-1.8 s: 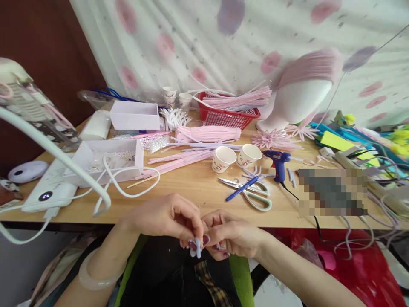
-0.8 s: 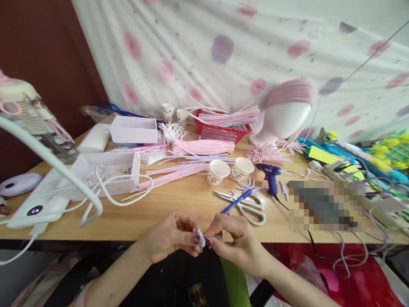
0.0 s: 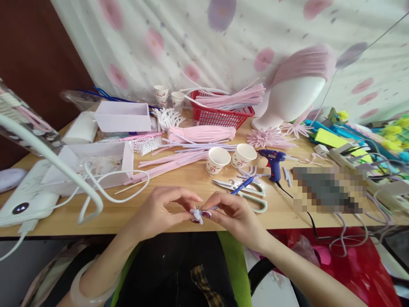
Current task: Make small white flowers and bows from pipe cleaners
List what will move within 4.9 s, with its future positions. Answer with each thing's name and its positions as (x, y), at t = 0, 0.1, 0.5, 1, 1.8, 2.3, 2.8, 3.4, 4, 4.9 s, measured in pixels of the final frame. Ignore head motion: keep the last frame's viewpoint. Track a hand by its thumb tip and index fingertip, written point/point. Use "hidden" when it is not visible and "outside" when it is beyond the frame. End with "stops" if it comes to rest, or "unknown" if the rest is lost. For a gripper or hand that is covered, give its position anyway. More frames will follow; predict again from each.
small pale lavender pipe cleaner flower: (197, 215) (198, 219) (190, 212) (184, 207) (175, 210) (187, 218) (188, 217) (188, 214) (183, 209) (188, 193)
scissors with pale green handles: (243, 191) (243, 191) (243, 191) (240, 191) (225, 212) (209, 235) (206, 231) (206, 228) (207, 221) (229, 211)
left hand: (199, 215)/(201, 204) (201, 215)/(202, 217) (190, 210)/(189, 216) (186, 208)/(181, 206) (180, 211)/(170, 210) (183, 217)/(181, 219) (183, 213)/(183, 218) (180, 210)/(181, 219) (180, 207)/(178, 212) (187, 190)/(181, 189)
right hand: (204, 214)/(203, 215) (205, 213)/(203, 213) (251, 200)/(247, 198) (254, 199)/(246, 192) unknown

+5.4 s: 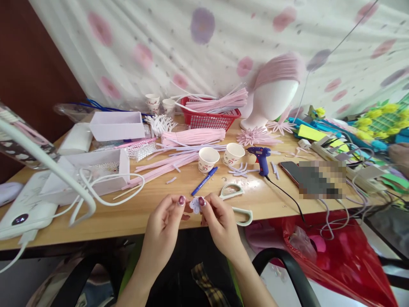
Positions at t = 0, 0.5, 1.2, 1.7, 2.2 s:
small pale lavender pipe cleaner flower: (195, 205) (202, 217) (197, 204) (195, 209) (196, 204)
left hand: (186, 197)/(190, 205) (200, 209)/(201, 226) (195, 209)/(200, 217) (190, 204)/(194, 219) (194, 207)/(194, 220)
right hand: (201, 198)/(203, 216) (201, 202)/(206, 225) (206, 199)/(201, 211) (203, 204)/(204, 217) (198, 201)/(199, 220)

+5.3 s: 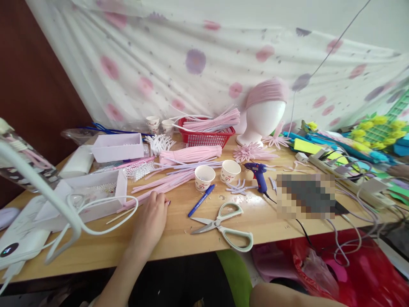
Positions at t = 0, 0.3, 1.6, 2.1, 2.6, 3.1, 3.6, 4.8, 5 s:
long pale lavender pipe cleaner: hidden hidden (181, 166) (150, 197) (165, 240) (184, 228) (184, 231) (181, 217) (184, 204)
thin wooden stick: (121, 216) (121, 216) (121, 216) (121, 216) (121, 216) (121, 216) (139, 200) (206, 215) (196, 194)
left hand: (164, 201)/(165, 205) (163, 209)/(169, 215) (161, 172)/(169, 172) (114, 231)/(122, 217) (121, 234)/(140, 231) (119, 225)/(125, 232) (123, 214)/(140, 202) (183, 225)/(172, 223) (179, 200)/(174, 206)

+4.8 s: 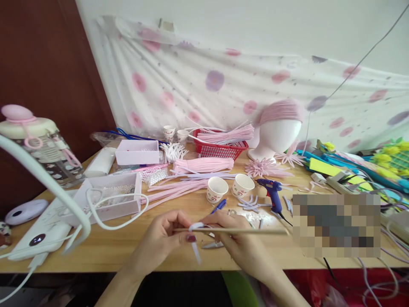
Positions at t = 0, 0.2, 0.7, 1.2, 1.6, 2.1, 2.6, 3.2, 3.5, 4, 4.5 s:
long pale lavender pipe cleaner: (197, 229) (199, 216) (204, 237) (206, 230) (202, 220) (202, 214) (201, 217) (211, 237) (205, 232) (202, 228) (205, 218)
thin wooden stick: (230, 230) (216, 206) (235, 241) (222, 229) (227, 214) (212, 208) (214, 207) (223, 232) (233, 223) (216, 220) (221, 207)
left hand: (201, 237)/(188, 235) (195, 211)/(189, 216) (201, 238)/(209, 239) (197, 227)/(213, 227) (192, 219)/(202, 215) (191, 217)/(192, 218) (189, 218)/(196, 218) (191, 237)/(210, 238) (194, 234)/(210, 225) (186, 229)/(209, 223) (186, 221)/(204, 211)
right hand: (207, 225)/(199, 231) (210, 226)/(198, 223) (217, 221)/(215, 232) (224, 219)/(218, 230) (216, 216)/(214, 229) (210, 239)/(205, 251) (211, 237)/(209, 254) (228, 219)/(222, 231) (221, 219)/(218, 230) (233, 226)/(224, 237) (213, 233)/(210, 254)

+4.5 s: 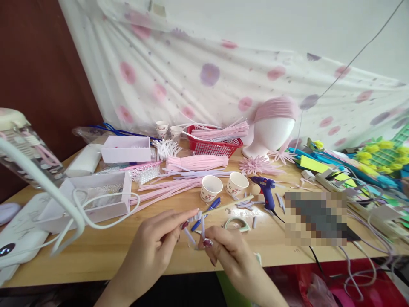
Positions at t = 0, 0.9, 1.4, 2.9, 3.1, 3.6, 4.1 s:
long pale lavender pipe cleaner: (197, 219) (205, 232) (205, 234) (206, 237) (206, 241) (210, 228) (222, 217)
thin wooden stick: (214, 210) (213, 233) (210, 235) (204, 237) (203, 242) (210, 228) (220, 214)
left hand: (178, 223)/(197, 212) (200, 232)/(197, 237) (197, 244)/(191, 261) (195, 244)/(202, 237) (197, 248)/(203, 242) (200, 235)/(199, 236) (208, 245)/(204, 255)
right hand: (206, 235)/(203, 257) (218, 224)/(211, 249) (220, 223)/(213, 254) (215, 227)/(209, 250) (214, 228)/(208, 252) (221, 217)/(213, 242) (234, 208)/(227, 222)

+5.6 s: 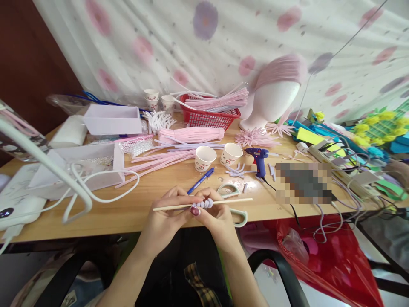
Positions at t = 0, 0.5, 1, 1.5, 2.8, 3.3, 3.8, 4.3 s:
long pale lavender pipe cleaner: (204, 204) (204, 203) (200, 201) (204, 198) (195, 209) (195, 217) stops
thin wooden stick: (203, 204) (207, 202) (205, 201) (196, 198) (138, 186) stops
left hand: (200, 205)/(202, 201) (185, 204)/(182, 206) (184, 201)/(183, 200) (180, 198)/(180, 199) (189, 206)/(186, 193) (194, 222)/(192, 211) (188, 222)/(194, 220) (191, 223)/(198, 212)
right hand: (187, 210)/(196, 204) (190, 203)/(192, 201) (186, 207)/(189, 199) (189, 200)/(197, 201) (193, 212)/(186, 199) (202, 207)/(196, 215) (196, 213)/(192, 226) (192, 213)/(193, 226)

